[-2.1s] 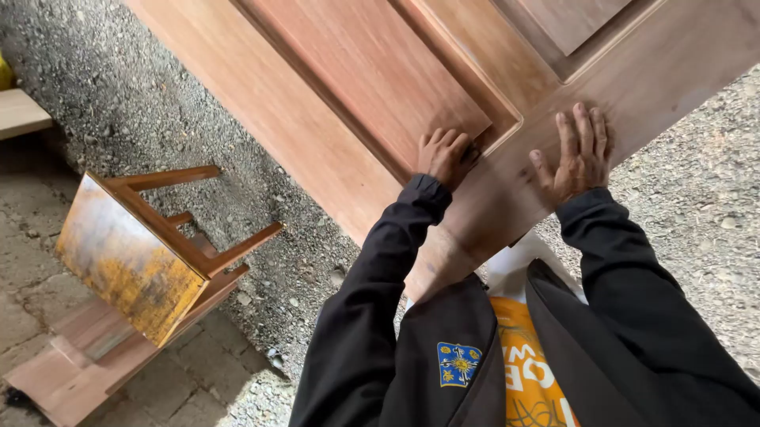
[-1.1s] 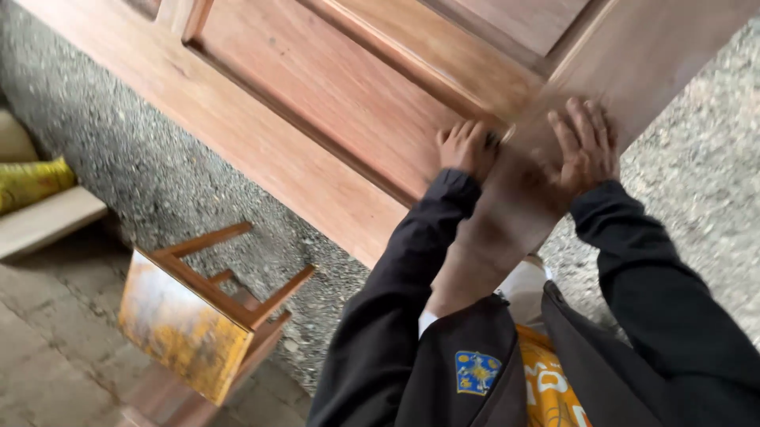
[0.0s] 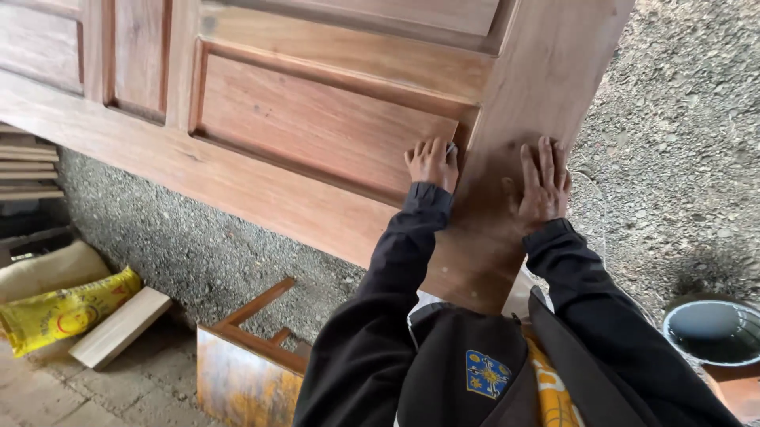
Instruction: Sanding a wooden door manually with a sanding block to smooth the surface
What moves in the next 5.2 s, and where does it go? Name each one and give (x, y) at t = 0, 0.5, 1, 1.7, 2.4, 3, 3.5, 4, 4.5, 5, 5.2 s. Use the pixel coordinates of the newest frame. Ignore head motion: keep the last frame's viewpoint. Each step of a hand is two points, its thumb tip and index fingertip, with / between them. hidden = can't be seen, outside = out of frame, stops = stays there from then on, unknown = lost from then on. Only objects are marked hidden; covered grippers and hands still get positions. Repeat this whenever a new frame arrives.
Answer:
dark folded sandpaper pad: (451, 151) (461, 137) (469, 113) (460, 170) (471, 136) (478, 109) (473, 151) (472, 167) (487, 138) (494, 112) (472, 159)
left hand: (450, 145)/(445, 148) (455, 136)/(452, 135) (462, 118)/(459, 113) (392, 140)/(376, 132) (340, 99)/(323, 82) (334, 95)/(319, 79) stops
right hand: (504, 178)/(524, 145) (499, 184)/(522, 149) (499, 185)/(518, 149) (457, 166)/(469, 173) (458, 140)/(469, 147) (476, 111)/(482, 119) (455, 147)/(478, 154) (459, 168)/(472, 176) (475, 140)/(495, 137) (485, 114)/(499, 119) (462, 161)/(477, 166)

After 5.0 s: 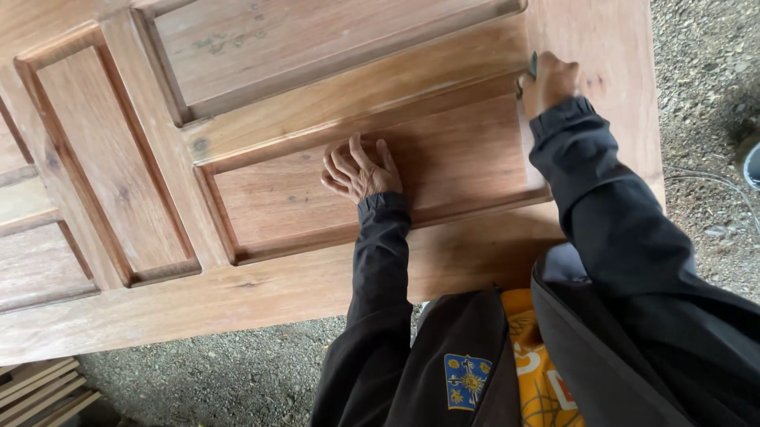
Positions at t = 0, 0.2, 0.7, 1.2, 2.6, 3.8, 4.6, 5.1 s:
dark folded sandpaper pad: (532, 68) (539, 124) (576, 181) (629, 225) (535, 119) (718, 192) (491, 98) (475, 88)
left hand: (379, 144)/(355, 138) (379, 143)/(355, 137) (380, 142)/(357, 134) (536, 156)/(537, 121) (383, 184)/(361, 167) (577, 239)/(588, 201) (323, 219)/(292, 210) (321, 220)/(291, 212)
right hand: (524, 75)/(540, 71) (531, 131)/(549, 128) (555, 186)/(575, 171) (614, 217)/(641, 226) (531, 119)/(539, 112) (727, 180)/(749, 203) (498, 93)/(494, 96) (467, 97)/(487, 91)

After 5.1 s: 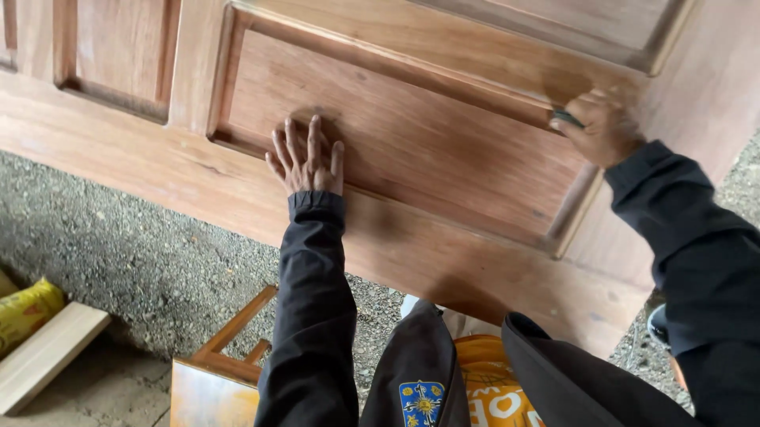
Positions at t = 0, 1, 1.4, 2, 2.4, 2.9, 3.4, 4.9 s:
dark folded sandpaper pad: (566, 117) (282, 33) (407, 73) (346, 51) (248, 12) (410, 68) (577, 126) (488, 93)
left hand: (340, 146)/(315, 118) (334, 144)/(305, 118) (330, 144)/(301, 116) (327, 143)/(298, 117) (326, 141)/(296, 116) (328, 140)/(299, 116) (333, 145)/(308, 118) (336, 146)/(306, 117)
right hand: (553, 121)/(575, 127) (284, 32)/(284, 28) (400, 71)/(415, 78) (347, 54)/(360, 57) (262, 20)/(263, 18) unknown

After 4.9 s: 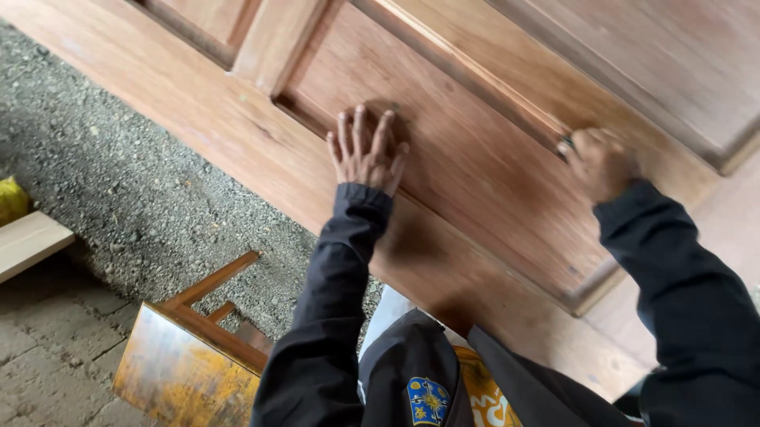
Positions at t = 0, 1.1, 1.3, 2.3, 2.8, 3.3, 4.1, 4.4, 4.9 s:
dark folded sandpaper pad: (565, 144) (344, 21) (393, 45) (604, 188) (513, 108) (597, 172) outside (509, 106) (599, 179)
right hand: (561, 144)/(578, 154) (358, 37)/(339, 14) (407, 64)/(389, 36) (614, 209)/(604, 177) (506, 127)/(492, 104) (587, 179)/(584, 165) (360, 17)/outside (503, 120)/(490, 95) (598, 191)/(589, 173)

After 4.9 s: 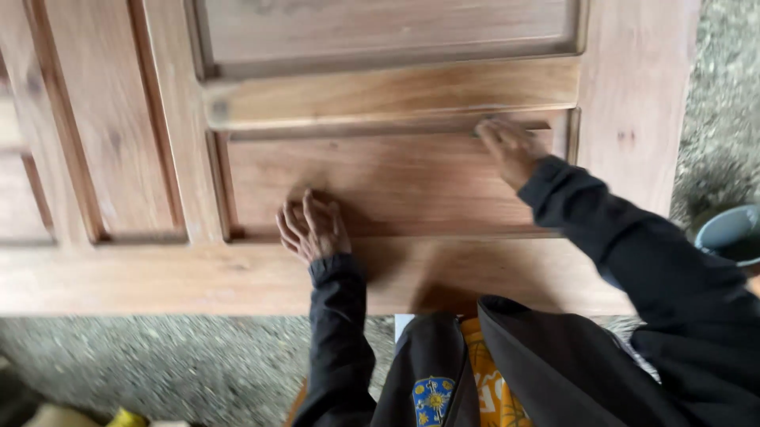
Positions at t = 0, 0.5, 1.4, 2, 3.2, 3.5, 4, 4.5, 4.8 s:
dark folded sandpaper pad: (490, 126) (560, 116) (460, 121) (463, 116) (570, 112) (561, 114) (547, 115) (503, 117) hidden
left hand: (337, 208)/(307, 193) (326, 212)/(307, 195) (470, 114)/(469, 113) (471, 117)/(474, 109) (563, 116)/(568, 112) (560, 115)/(552, 112) (545, 123)/(548, 113) (494, 111)/(507, 110) (552, 108)/(544, 113)
right hand: (497, 135)/(480, 127) (551, 144)/(538, 122) (569, 247)/(613, 243) (581, 243)/(623, 241) (583, 244)/(622, 242) (578, 245)/(617, 242) stops

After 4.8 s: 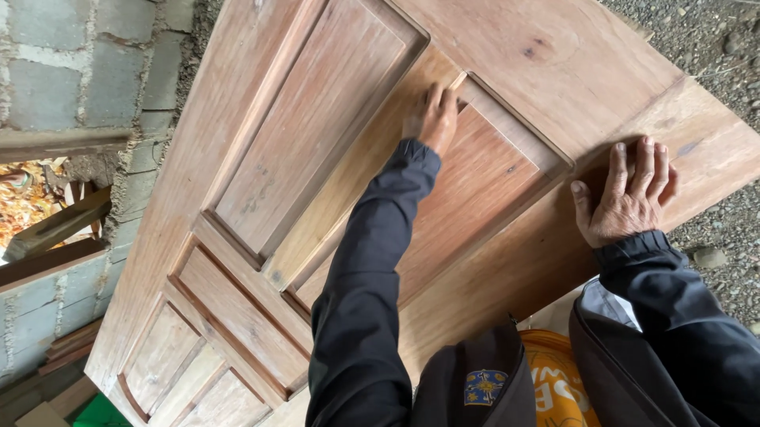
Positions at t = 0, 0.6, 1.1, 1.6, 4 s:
left hand: (450, 96)/(447, 107) (450, 92)/(443, 102) (406, 149)/(403, 150) (421, 126)/(427, 127) (378, 169)/(383, 170)
right hand: (575, 182)/(619, 146) (574, 181)/(619, 144) (572, 184)/(615, 147) (573, 184)/(614, 147) (544, 247)/(562, 230)

